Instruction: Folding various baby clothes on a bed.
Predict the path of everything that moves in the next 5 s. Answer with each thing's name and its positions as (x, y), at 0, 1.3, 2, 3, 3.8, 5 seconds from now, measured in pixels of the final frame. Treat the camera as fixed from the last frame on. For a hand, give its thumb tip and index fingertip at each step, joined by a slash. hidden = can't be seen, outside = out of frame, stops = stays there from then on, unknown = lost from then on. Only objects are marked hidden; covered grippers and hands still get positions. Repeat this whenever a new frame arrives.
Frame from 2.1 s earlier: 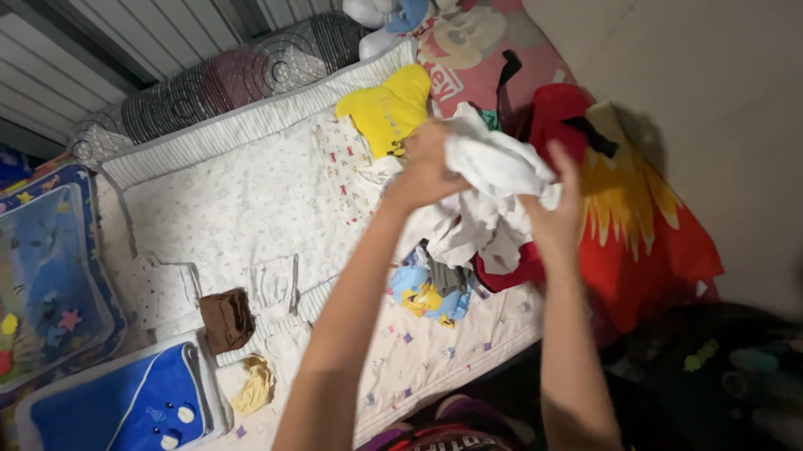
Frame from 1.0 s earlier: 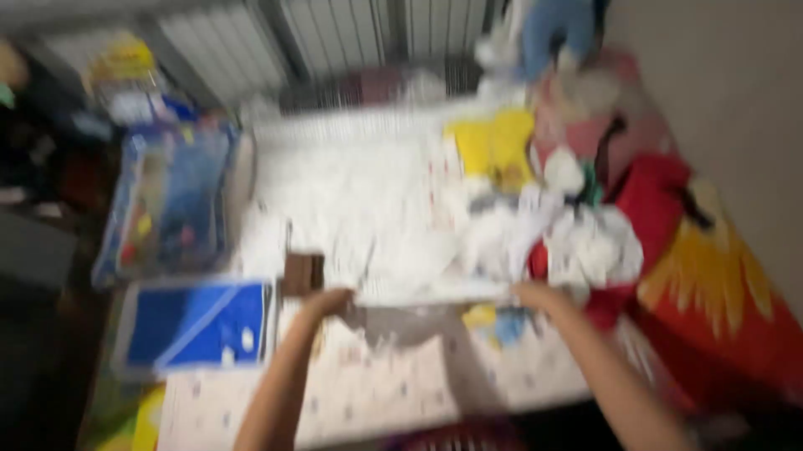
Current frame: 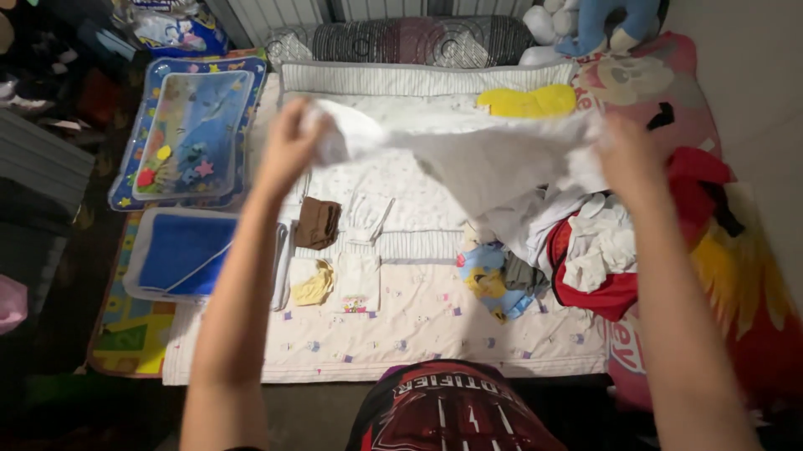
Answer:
white patterned baby cloth: (470, 157) (502, 181) (525, 193) (434, 224) (446, 249) (438, 221)
left hand: (331, 130)/(318, 134) (361, 192)/(359, 193) (318, 203)/(318, 199) (297, 271)/(294, 271) (285, 166)/(276, 164) (411, 248)/(394, 231)
right hand: (586, 144)/(602, 117) (601, 138)/(599, 139) (731, 134)/(718, 128) (571, 274)/(577, 270) (702, 231)/(695, 225) (469, 178)/(460, 165)

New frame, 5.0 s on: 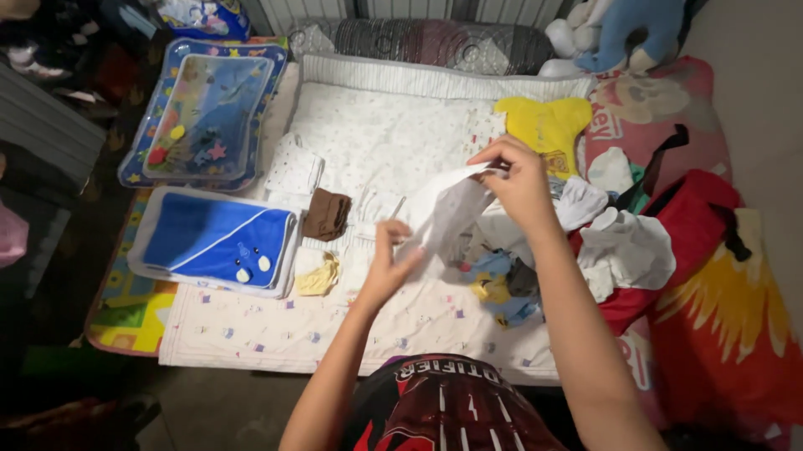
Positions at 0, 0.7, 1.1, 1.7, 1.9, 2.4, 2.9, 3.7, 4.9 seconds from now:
white patterned baby cloth: (445, 219) (473, 230) (481, 233) (492, 232) (492, 236) (465, 235) (441, 207) (445, 215) (448, 209)
left hand: (417, 245)/(401, 227) (444, 283)/(450, 273) (453, 308)/(447, 295) (438, 300)/(436, 279) (393, 261)/(397, 264) (362, 218)/(349, 215) (335, 159)/(326, 162) (316, 161)/(315, 146) (455, 176)/(440, 143)
right hand: (479, 178)/(472, 165) (500, 170)/(507, 161) (515, 171)/(525, 164) (532, 182)/(541, 175) (557, 193)/(568, 188) (545, 197)/(556, 190) (545, 168)/(539, 165) (557, 155)/(548, 147) (438, 153)/(437, 146)

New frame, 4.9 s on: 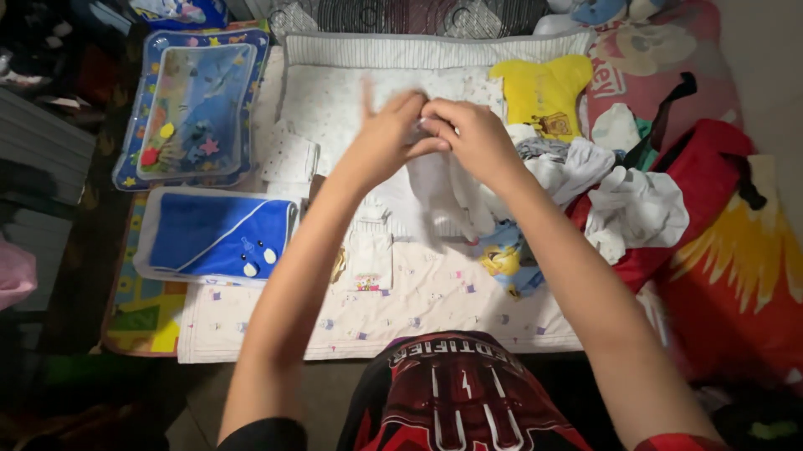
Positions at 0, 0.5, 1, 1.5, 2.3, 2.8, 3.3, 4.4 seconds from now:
white patterned baby cloth: (442, 182) (426, 208) (388, 168) (354, 177) (216, 257) (289, 242) (305, 241) (378, 171)
left hand: (446, 146)/(429, 111) (459, 128)/(446, 129) (412, 99)/(395, 97) (285, 51)/(271, 61) (86, 287)/(93, 301) (199, 176)/(232, 168) (185, 158)/(199, 174) (221, 120)/(230, 135)
right hand: (426, 122)/(426, 115) (437, 193)/(456, 169) (416, 202)/(412, 189) (425, 271)/(433, 263) (376, 318)/(374, 306) (376, 353)/(355, 355) (425, 317)/(434, 306) (519, 205)/(529, 192)

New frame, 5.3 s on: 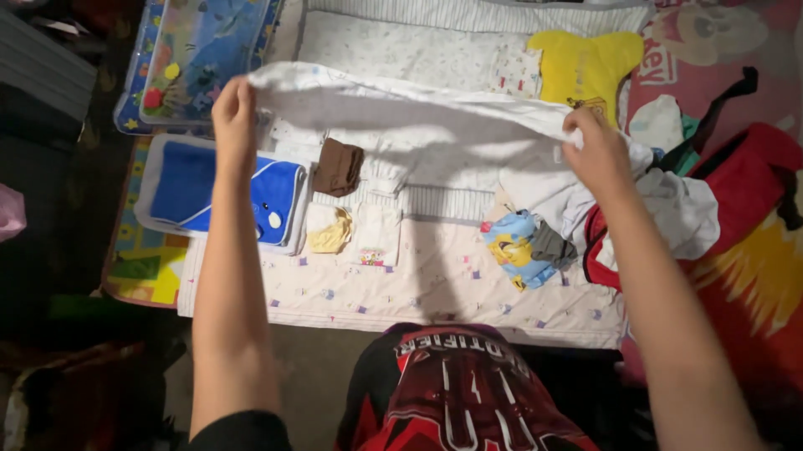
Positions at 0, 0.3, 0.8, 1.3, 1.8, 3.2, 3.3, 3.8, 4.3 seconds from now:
white patterned baby cloth: (414, 110) (422, 141) (448, 220) (437, 232) (436, 236) (411, 133) (399, 131) (377, 147) (386, 156)
left hand: (248, 81)/(262, 92) (314, 202)/(318, 195) (372, 269)/(375, 261) (359, 208)/(348, 208) (352, 200)/(348, 200) (240, 85)/(248, 83) (217, 82)/(224, 93) (157, 135)/(175, 121) (214, 149)/(222, 144)
right hand: (562, 147)/(569, 126) (522, 216)/(509, 188) (512, 271)/(511, 258) (504, 184)/(513, 177) (515, 196)/(520, 197) (602, 116)/(615, 100) (598, 101)/(608, 84) (565, 104)/(566, 88) (560, 103)/(561, 102)

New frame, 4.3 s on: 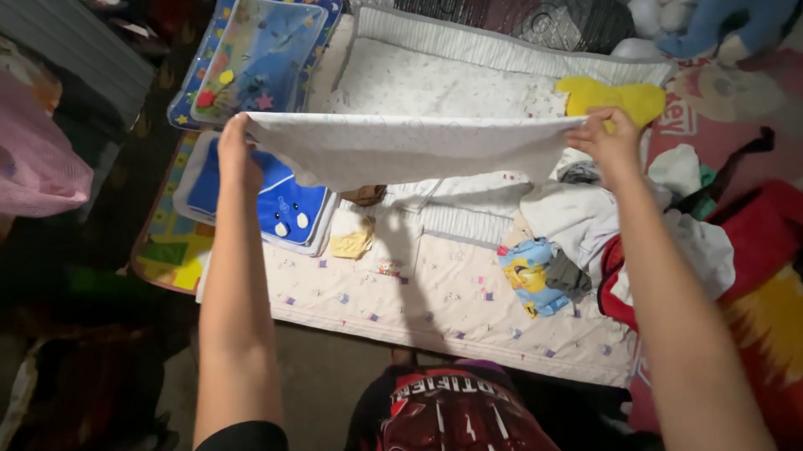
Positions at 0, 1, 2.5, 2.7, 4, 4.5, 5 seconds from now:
white patterned baby cloth: (408, 148) (408, 228) (409, 230) (409, 230) (413, 239) (376, 245) (358, 253)
left hand: (240, 116)/(248, 112) (322, 307)/(325, 299) (347, 241)/(342, 224) (331, 262)/(322, 243) (435, 299)/(424, 274) (424, 294)/(422, 304) (394, 295)/(394, 293)
right hand: (588, 118)/(589, 117) (517, 273)/(516, 270) (457, 216)/(456, 196) (472, 217)/(480, 196) (508, 261)/(507, 261) (357, 284)/(359, 269) (418, 255)/(419, 250)

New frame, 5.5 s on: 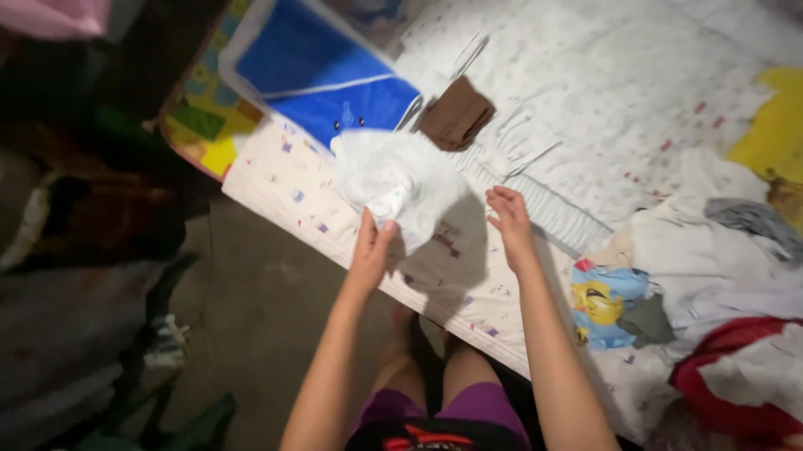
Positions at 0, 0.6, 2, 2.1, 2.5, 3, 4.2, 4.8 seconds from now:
white patterned baby cloth: (399, 182) (476, 287) (506, 217) (499, 227) (507, 232) stops
left hand: (391, 223)/(385, 196) (440, 317)/(468, 266) (436, 245)/(421, 238) (428, 261)/(419, 255) (438, 262)/(427, 257) (452, 227)/(444, 228) (469, 173)/(463, 159) (441, 249)/(430, 233)
right hand: (500, 198)/(497, 189) (568, 263)/(572, 211) (553, 301)/(555, 296) (535, 303)/(538, 299) (537, 299)/(547, 299) (547, 276)/(562, 276) (564, 246)/(570, 237) (541, 283)/(557, 274)

